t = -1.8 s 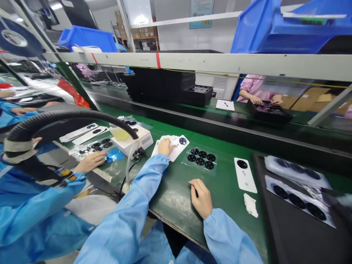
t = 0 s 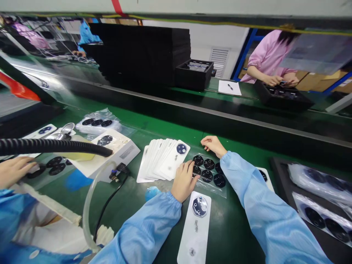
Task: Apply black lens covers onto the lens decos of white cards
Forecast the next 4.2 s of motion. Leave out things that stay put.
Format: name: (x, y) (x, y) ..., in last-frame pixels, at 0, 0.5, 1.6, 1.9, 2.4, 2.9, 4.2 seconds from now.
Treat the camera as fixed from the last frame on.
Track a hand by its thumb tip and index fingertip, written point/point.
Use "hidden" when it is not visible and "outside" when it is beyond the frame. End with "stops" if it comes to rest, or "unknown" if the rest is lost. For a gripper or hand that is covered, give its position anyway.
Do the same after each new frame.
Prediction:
small white wiping cloth: (281, 244) (281, 244) (281, 244) (281, 244) (281, 244) (281, 244) outside
blue protective film: (200, 206) (200, 206) (199, 205) (200, 206) (201, 206) (181, 217) (152, 196)
left hand: (199, 175)/(197, 162) (199, 195)/(202, 188) (204, 198)/(202, 194) (202, 200)/(201, 194) (198, 203)/(197, 202) (170, 216)/(171, 218) (204, 241)/(196, 204)
right hand: (198, 145)/(199, 144) (210, 184)/(207, 182) (195, 229)/(209, 195) (195, 229)/(210, 195) (195, 228)/(208, 195) (194, 228)/(206, 196) outside

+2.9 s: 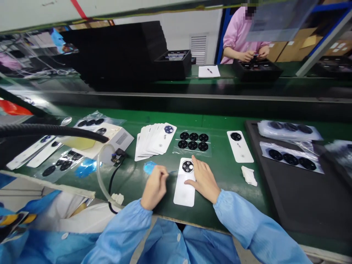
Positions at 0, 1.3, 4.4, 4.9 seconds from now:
white card with octagonal lens deco: (185, 183) (186, 181) hidden (67, 228)
small white wiping cloth: (249, 176) (231, 183) hidden hidden
blue protective film: (172, 173) (149, 166) stops
left hand: (162, 173)/(164, 175) (193, 187)/(182, 163) unknown
right hand: (184, 181)/(190, 156) (228, 175)/(225, 174) unknown

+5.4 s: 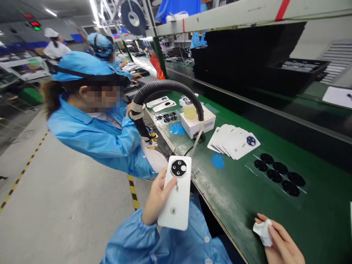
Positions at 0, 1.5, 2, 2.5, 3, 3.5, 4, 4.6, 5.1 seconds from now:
white card with octagonal lens deco: (176, 192) (296, 243) (295, 236) (292, 244) (293, 241) (288, 235) (289, 239) (287, 241) (289, 249)
small white wiping cloth: (263, 232) outside (307, 243) (319, 256) outside (295, 232) outside outside (318, 256)
left hand: (179, 177)/(175, 166) (294, 230)/(270, 187) (291, 231)/(280, 189) (292, 227)/(275, 191) (291, 226)/(277, 189) (291, 225)/(277, 185) (290, 225)/(276, 189) (291, 227)/(271, 187) (282, 235)/(271, 195)
right hand: (270, 225)/(265, 220) (320, 256)/(317, 243) (315, 254)/(303, 237) unknown

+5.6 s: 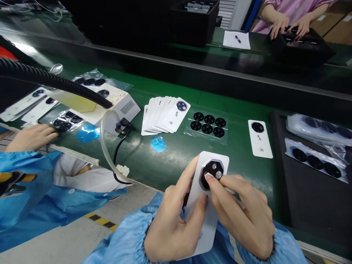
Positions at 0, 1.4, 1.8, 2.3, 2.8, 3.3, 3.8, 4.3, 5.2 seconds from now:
white card with octagonal lens deco: (206, 205) (204, 211) (205, 218) (207, 219) (205, 213) (206, 171) (203, 171) stops
black octagonal lens cover: (219, 132) (219, 132) (219, 132) (219, 132) (219, 132) (219, 132) (219, 132) (220, 131) (198, 117)
small white wiping cloth: (209, 179) (210, 178) (266, 210) (265, 204) (264, 198) (240, 168) stops
left hand: (203, 195)/(199, 155) (201, 197)/(193, 160) (204, 201)/(201, 160) (204, 203)/(202, 159) (205, 193)/(198, 153) (204, 167)/(202, 147) (221, 135)/(215, 129) (222, 132)/(216, 127) (196, 114)/(197, 108)
right hand: (222, 193)/(210, 181) (225, 189)/(212, 181) (247, 193)/(240, 193) unknown

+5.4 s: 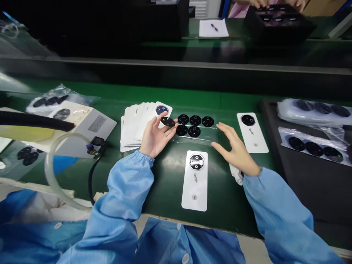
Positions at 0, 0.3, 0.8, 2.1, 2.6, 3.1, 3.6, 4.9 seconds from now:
black octagonal lens cover: (168, 122) (171, 127) (190, 149) (195, 157) stops
left hand: (159, 118)/(167, 112) (167, 124)/(168, 115) (194, 159)/(195, 139) (195, 167)/(198, 145) (195, 166)/(199, 143) (195, 166)/(200, 144) (196, 165)/(200, 147) (195, 165)/(201, 147)
right hand: (214, 144)/(216, 126) (201, 179)/(201, 149) (200, 180)/(202, 148) (198, 181)/(201, 151) (199, 179)/(201, 150) stops

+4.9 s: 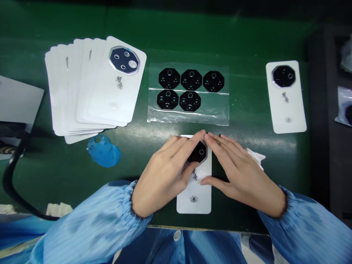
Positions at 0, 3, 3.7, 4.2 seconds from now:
white card with octagonal lens deco: (194, 175) (231, 205) (234, 215) (247, 250)
black octagonal lens cover: (197, 152) (233, 158) (239, 170) (249, 190)
left hand: (194, 159)/(204, 132) (232, 151)/(218, 127) (231, 170)/(217, 171) (227, 181)/(224, 190)
right hand: (200, 180)/(204, 136) (254, 183)/(236, 135) (256, 174)/(250, 143) (270, 194)/(263, 148)

